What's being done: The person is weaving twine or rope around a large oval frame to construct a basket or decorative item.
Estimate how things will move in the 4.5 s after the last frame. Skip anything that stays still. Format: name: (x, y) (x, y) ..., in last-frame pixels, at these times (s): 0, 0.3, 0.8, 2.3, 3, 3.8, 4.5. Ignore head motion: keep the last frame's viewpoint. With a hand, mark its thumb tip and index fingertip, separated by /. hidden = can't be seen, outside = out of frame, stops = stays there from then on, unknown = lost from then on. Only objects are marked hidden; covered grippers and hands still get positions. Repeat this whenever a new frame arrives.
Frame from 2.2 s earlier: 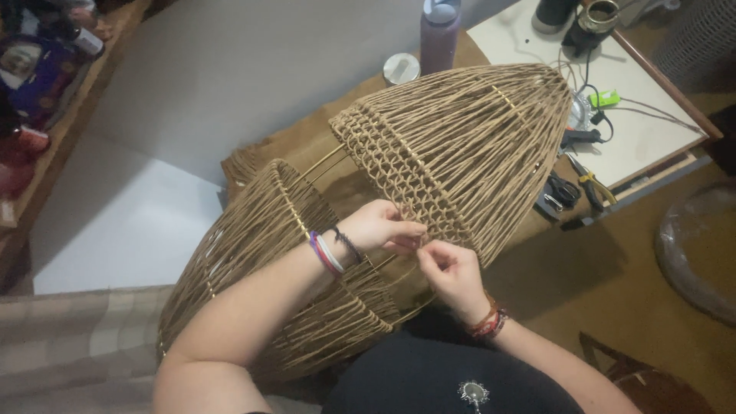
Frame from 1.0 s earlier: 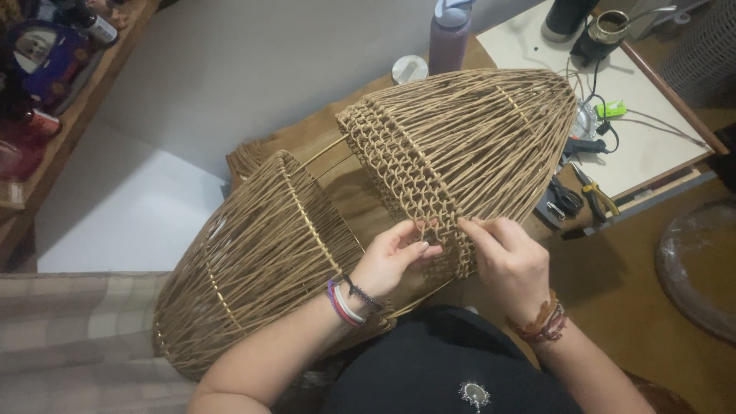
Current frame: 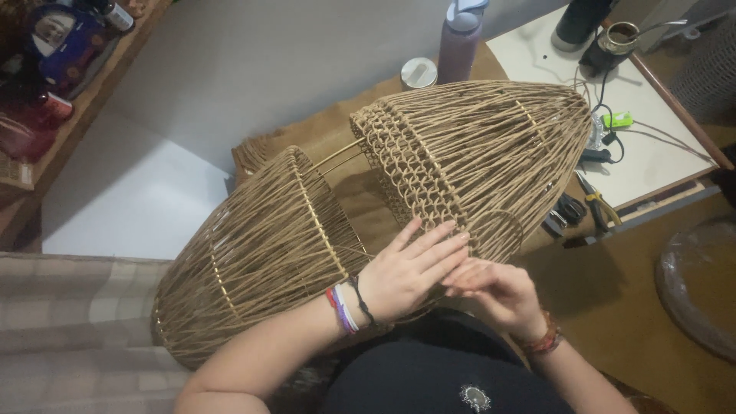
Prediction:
tan twine strand: (471, 255) (452, 296) (459, 277) (458, 278) (465, 280) (463, 270) (457, 269)
left hand: (429, 275)/(467, 249) (437, 297)/(431, 289) (461, 288)/(447, 285) (438, 283)/(426, 282) (432, 288)/(415, 286) (422, 282)/(418, 279) (409, 276)/(390, 280)
right hand: (469, 291)/(457, 292) (481, 311)/(477, 311) (468, 301)/(464, 277) (499, 293)/(487, 256) (537, 276)/(533, 270) (535, 269)/(539, 263) (546, 277)/(542, 268)

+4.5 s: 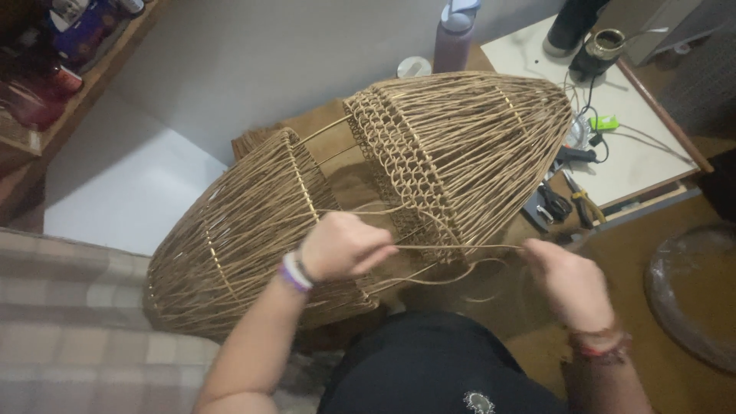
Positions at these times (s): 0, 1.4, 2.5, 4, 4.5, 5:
tan twine strand: (443, 247) (450, 262) (473, 244) (451, 222) (450, 220) (438, 215)
left hand: (395, 247)/(377, 252) (412, 265)/(406, 263) (441, 279)/(454, 273) (386, 260)/(367, 226) (377, 267)/(369, 273) (402, 255)/(394, 228)
right hand: (529, 259)/(525, 252) (511, 262)/(510, 263) (502, 244)/(479, 230) (508, 234)/(494, 247) (495, 223)/(493, 248) (481, 227)/(477, 244)

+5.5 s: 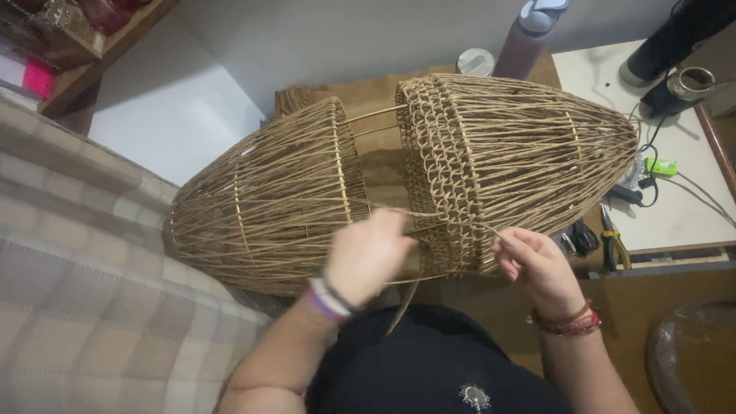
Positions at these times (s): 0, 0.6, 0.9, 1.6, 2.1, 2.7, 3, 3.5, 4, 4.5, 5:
tan twine strand: (454, 221) (459, 221) (454, 220) (445, 217) (444, 221) (440, 237) (437, 249) (463, 228) (436, 221) (435, 222) (443, 221)
left hand: (412, 240)/(399, 230) (434, 255)/(435, 217) (440, 241)/(426, 235) (413, 244)/(394, 239) (429, 231)/(415, 227) (411, 219)/(415, 211) (423, 222)/(418, 225) (430, 226)/(422, 209) (355, 232)/(333, 248) (415, 215)/(404, 214) (419, 223)/(417, 209)
right hand: (500, 234)/(491, 249) (492, 236)/(487, 255) (477, 230)/(473, 253) (478, 226)/(460, 240) (471, 223)/(452, 248) (461, 226)/(450, 244) (432, 254)/(432, 269) (477, 225)/(474, 254) (474, 225)/(464, 237) (438, 253)/(435, 245) (448, 248)/(433, 251)

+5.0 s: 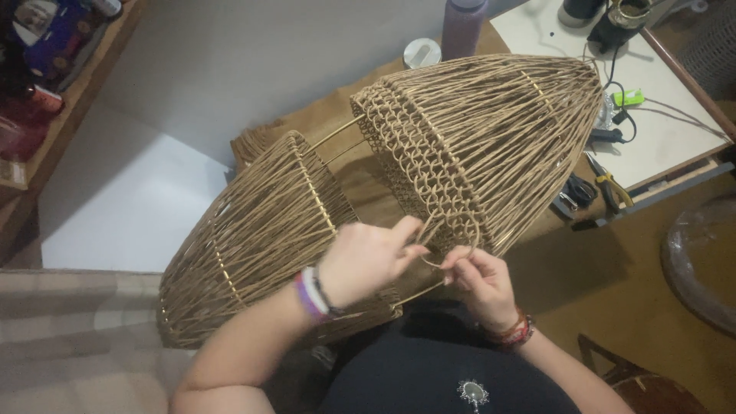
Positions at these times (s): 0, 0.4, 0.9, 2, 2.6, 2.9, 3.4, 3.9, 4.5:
tan twine strand: (443, 233) (439, 225) (434, 223) (432, 228) (425, 232) (431, 230) (432, 244) (437, 240) (438, 229)
left hand: (421, 246)/(413, 231) (395, 236)/(388, 218) (379, 217)/(376, 223) (434, 218)/(424, 227) (408, 237)/(394, 244) (419, 232)/(414, 231) (419, 259)/(410, 262) (453, 257)/(424, 241) (441, 237)/(452, 229)
right hand: (457, 257)/(443, 264) (465, 248)/(457, 247) (447, 242)/(434, 238) (442, 232)/(442, 225) (447, 234)/(439, 228) (442, 232)/(435, 229) (442, 233)/(436, 232) (458, 257)/(453, 246) (487, 242)/(469, 225)

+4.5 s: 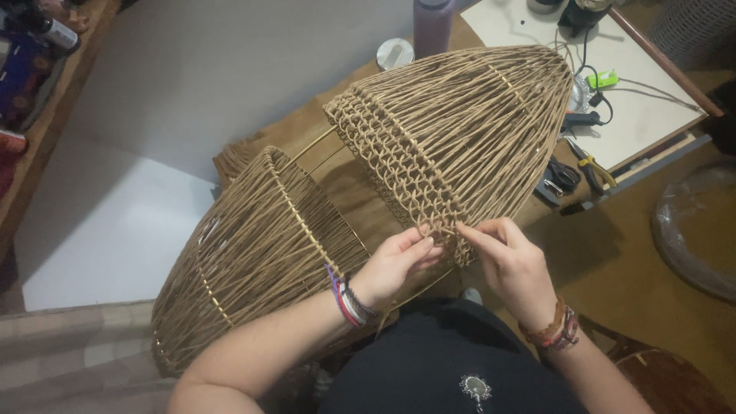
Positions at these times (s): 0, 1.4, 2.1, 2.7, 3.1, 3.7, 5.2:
tan twine strand: (429, 232) (454, 257) (460, 256) (477, 272) (479, 277) (483, 288) (485, 301)
left hand: (432, 241)/(443, 231) (441, 274)/(441, 267) (460, 285)/(441, 283) (457, 296)/(442, 291) (460, 304)/(443, 298) (460, 313)/(446, 306) (458, 320)/(439, 313)
right hand: (479, 243)/(459, 227) (478, 286)/(458, 306) (466, 295)/(472, 288) (535, 268)/(520, 261) (542, 275)/(517, 263) (534, 288)/(498, 253) (538, 283)/(529, 259)

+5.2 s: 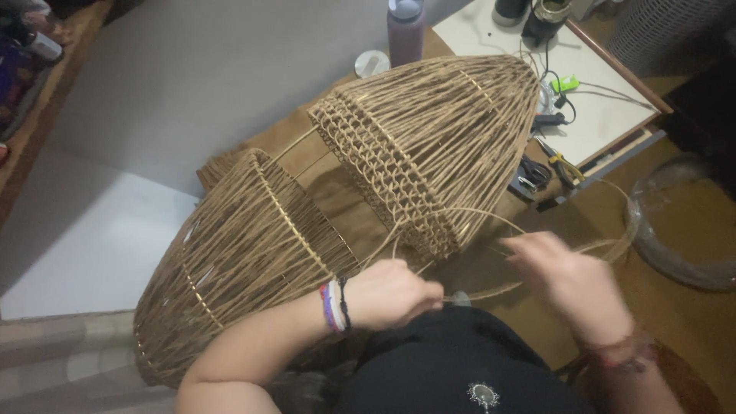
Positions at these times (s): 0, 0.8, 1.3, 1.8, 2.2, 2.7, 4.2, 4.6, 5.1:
tan twine strand: (466, 287) (463, 281) (453, 273) (470, 267) (472, 266) (453, 271) (452, 268) (462, 262) (401, 310)
left hand: (441, 307)/(423, 302) (440, 295)/(426, 290) (440, 284)/(426, 281) (429, 288)/(416, 283) (433, 284)/(417, 283) (439, 282)/(422, 278) (434, 283)/(415, 280) (435, 284)/(415, 280) (360, 277)/(366, 291)
right hand: (514, 267)/(505, 245) (486, 289)/(469, 254) (475, 293)/(464, 275) (531, 258)/(536, 256) (528, 258)/(535, 255) (468, 287)/(461, 266) (494, 256)/(488, 232) (486, 253)/(486, 252) (447, 267)/(428, 261)

